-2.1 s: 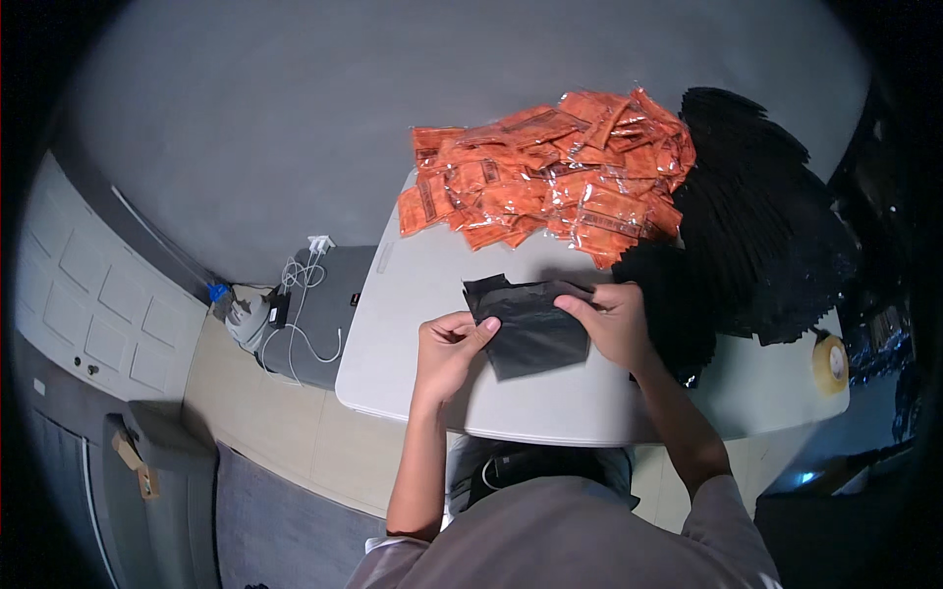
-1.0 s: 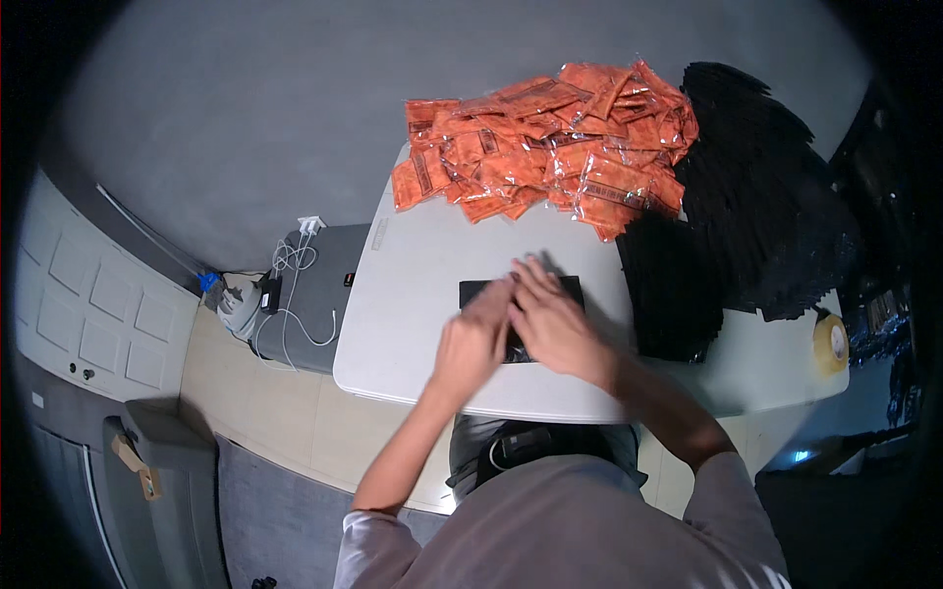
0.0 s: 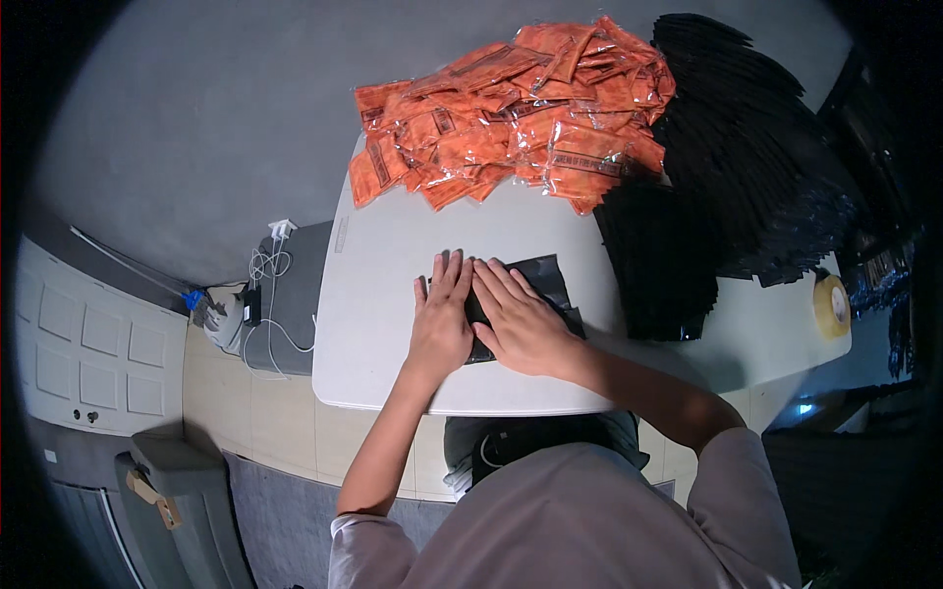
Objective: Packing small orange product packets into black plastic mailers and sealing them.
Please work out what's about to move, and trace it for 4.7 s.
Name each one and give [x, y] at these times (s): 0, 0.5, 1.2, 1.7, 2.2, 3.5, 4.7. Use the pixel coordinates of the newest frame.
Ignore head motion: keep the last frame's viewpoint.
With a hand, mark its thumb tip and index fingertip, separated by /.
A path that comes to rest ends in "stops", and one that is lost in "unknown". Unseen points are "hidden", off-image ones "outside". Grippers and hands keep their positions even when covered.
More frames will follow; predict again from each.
black plastic mailer: [510, 306] [505, 312] [502, 287] [512, 306] [519, 312] [512, 340] [520, 333]
left hand: [463, 315]/[466, 260] [454, 338]/[436, 336] [485, 288]/[459, 274] [466, 282]/[475, 303] [480, 302]/[473, 286] [491, 343]/[494, 304] [525, 314]/[473, 283]
right hand: [478, 328]/[480, 277] [535, 281]/[536, 255] [523, 261]/[526, 234] [544, 253]/[539, 271] [529, 277]/[532, 267] [501, 367]/[490, 300] [502, 385]/[479, 302]

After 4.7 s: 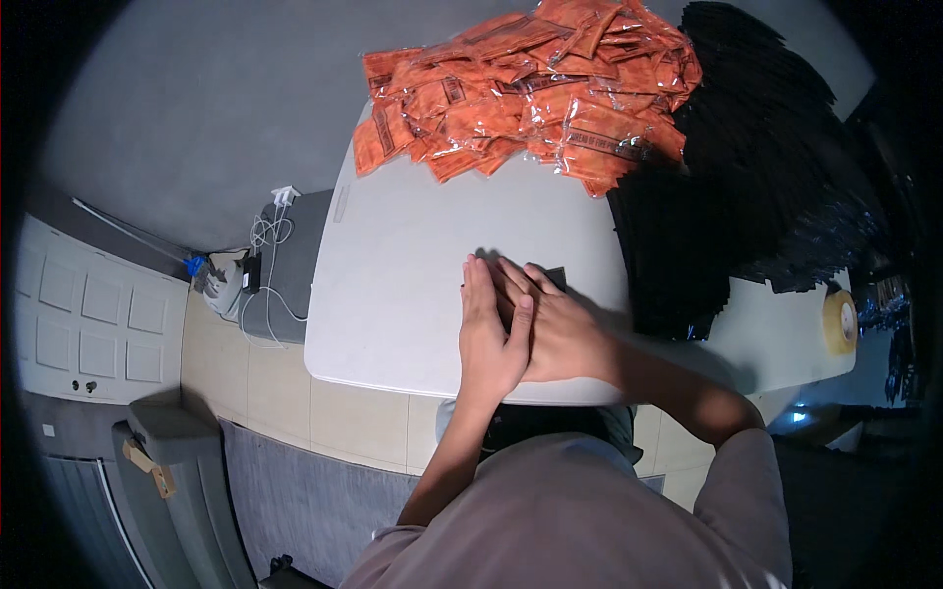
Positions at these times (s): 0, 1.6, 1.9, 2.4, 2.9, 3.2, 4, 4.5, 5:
strip of clear tape: hidden hidden hidden hidden [809, 385] [833, 376] [525, 253] [512, 259] [510, 261]
left hand: [528, 297]/[476, 261] [485, 332]/[514, 289] [481, 331]/[509, 291] [481, 330]/[510, 293] [481, 328]/[507, 293] [483, 330]/[508, 293] [512, 327]/[512, 281] [509, 329]/[504, 280] [498, 332]/[500, 296]
right hand: [499, 369]/[481, 281] [522, 367]/[538, 305] [810, 378]/[795, 374] [816, 389]/[802, 386] [814, 382]/[804, 381] [835, 377]/[832, 380] [517, 326]/[513, 272] stops

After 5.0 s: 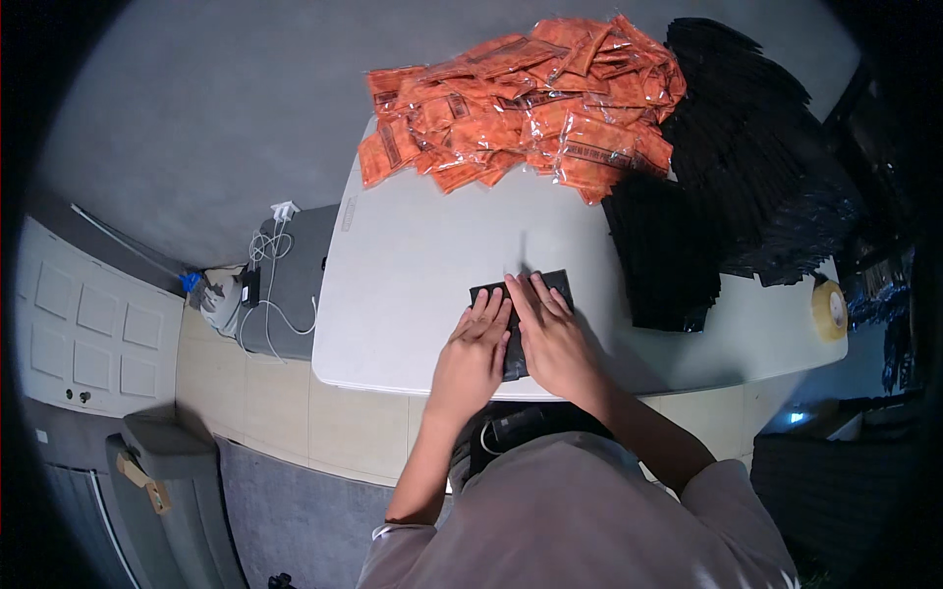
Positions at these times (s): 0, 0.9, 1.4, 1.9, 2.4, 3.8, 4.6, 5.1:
black plastic mailer: [520, 325] [529, 327] [525, 328] [526, 328] [527, 328] [527, 344] [520, 336] [510, 341]
strip of clear tape: [513, 265] [536, 255] [533, 293] [537, 311] [536, 319] hidden hidden hidden
left hand: [503, 334]/[504, 299] [525, 321]/[518, 282] [524, 350]/[485, 284] [524, 351]/[498, 290] [524, 351]/[520, 319] [520, 339]/[456, 279] [575, 348]/[548, 280] [523, 347]/[484, 289]
right hand: [524, 330]/[512, 277] [538, 317]/[536, 265] [542, 299]/[536, 282] [543, 296]/[539, 306] [544, 301]/[550, 313] [536, 318]/[532, 269] [510, 342]/[514, 288] [512, 347]/[523, 287]

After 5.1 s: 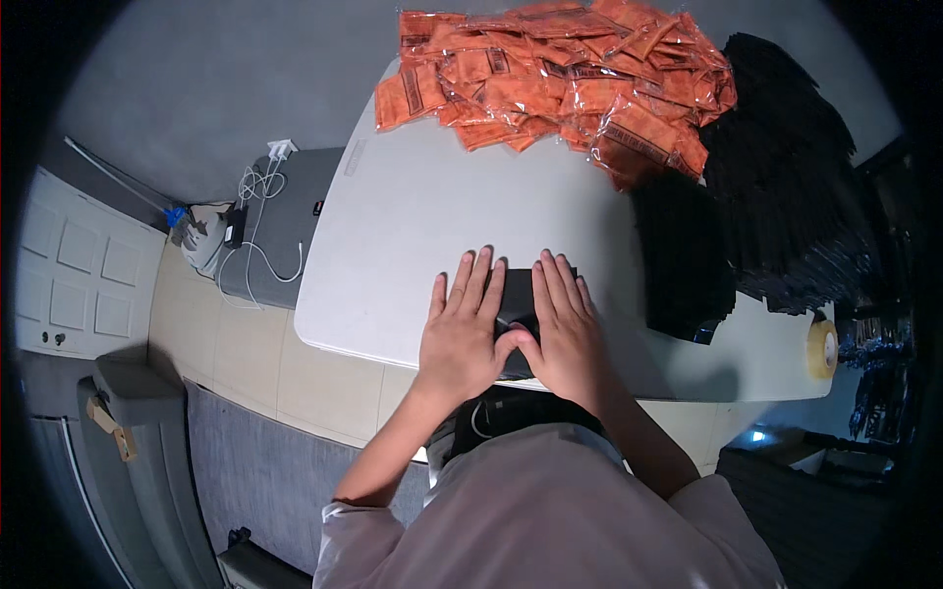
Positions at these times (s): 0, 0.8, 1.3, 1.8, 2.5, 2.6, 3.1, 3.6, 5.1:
black plastic mailer: [519, 322] [525, 323] [526, 353] [516, 287] [498, 303] [496, 304] [497, 300] [495, 304] [490, 290]
left hand: [534, 331]/[499, 262] [512, 305]/[489, 276] [509, 364]/[474, 327] [479, 365]/[480, 358] [553, 279]/[502, 228] [545, 280]/[496, 229] [521, 270]/[461, 229] [426, 260]/[399, 220] [533, 289]/[497, 242]
right hand: [518, 329]/[540, 267] [541, 291]/[546, 267] [522, 319]/[530, 282] [594, 314]/[577, 308] [488, 311]/[484, 243] [489, 313]/[485, 244] [478, 303]/[472, 245] [470, 266]/[474, 242] unknown

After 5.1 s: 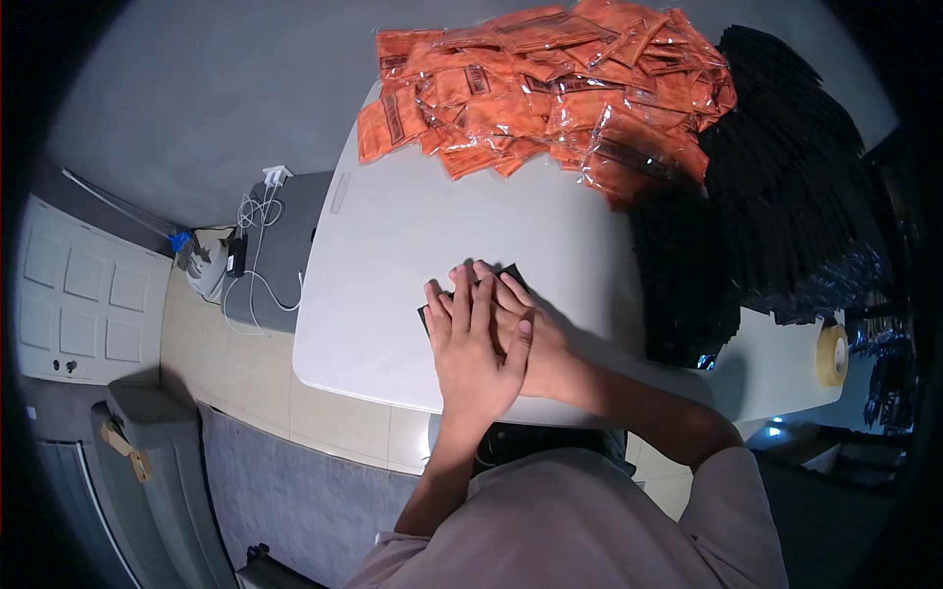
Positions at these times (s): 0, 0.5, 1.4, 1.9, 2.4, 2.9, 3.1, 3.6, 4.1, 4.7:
black plastic mailer: [482, 324] [474, 326] [458, 273] [537, 195] [564, 189] [866, 209] [846, 193] [856, 199] [889, 265] [889, 265]
left hand: [526, 321]/[487, 274] [484, 311]/[436, 270] [394, 246]/[403, 246] [478, 158]/[503, 169] [443, 159]/[486, 164] [501, 173]/[536, 199] [500, 174]/[530, 201] [470, 163]/[502, 191] [448, 166]/[470, 198] [453, 170]/[465, 203]

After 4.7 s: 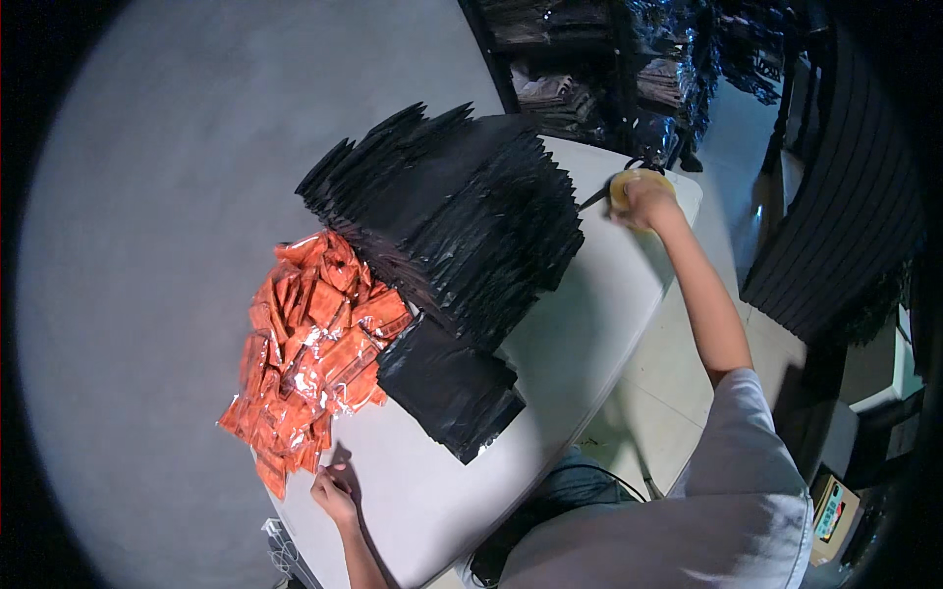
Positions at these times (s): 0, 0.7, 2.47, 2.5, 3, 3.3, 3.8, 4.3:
roll of clear packing tape: [641, 196] [546, 399] [348, 563] [347, 562] [345, 566] [342, 570] [356, 555] [355, 555]
left hand: [315, 465]/[343, 470] [381, 487]/[378, 471] [424, 536]/[367, 539] [425, 536]/[368, 539] [406, 551]/[366, 543] [410, 540]/[368, 520] [397, 529]/[359, 513] [390, 521]/[357, 510]
right hand: [632, 214]/[635, 198] [635, 345]/[589, 320] [360, 527]/[360, 528] [355, 520]/[356, 521] [362, 537]/[350, 528] [363, 535]/[335, 518] [388, 505]/[335, 522] [372, 507]/[346, 526]

